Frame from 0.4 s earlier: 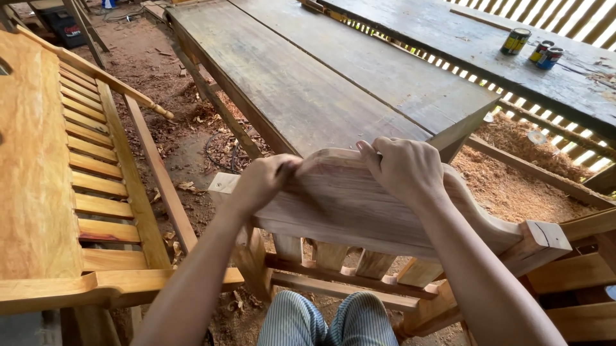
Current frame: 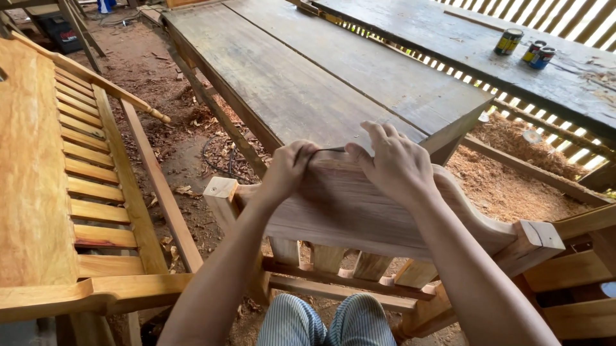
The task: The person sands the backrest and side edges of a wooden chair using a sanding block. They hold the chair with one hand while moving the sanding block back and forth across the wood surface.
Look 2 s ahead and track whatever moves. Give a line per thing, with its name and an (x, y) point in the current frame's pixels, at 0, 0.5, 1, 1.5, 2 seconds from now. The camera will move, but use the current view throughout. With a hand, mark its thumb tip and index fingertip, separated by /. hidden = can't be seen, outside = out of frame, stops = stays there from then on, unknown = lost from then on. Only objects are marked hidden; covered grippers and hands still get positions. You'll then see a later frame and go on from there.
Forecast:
dark piece of sandpaper: (323, 151) (336, 152) (475, 194) (477, 206) (502, 223)
left hand: (312, 149)/(315, 160) (321, 148)/(310, 144) (310, 148)/(310, 155) (414, 157)/(378, 177) (478, 170)/(442, 181)
right hand: (350, 148)/(368, 126) (334, 160)/(327, 155) (482, 199)/(473, 199) (485, 205)/(475, 208) (510, 219)/(492, 218)

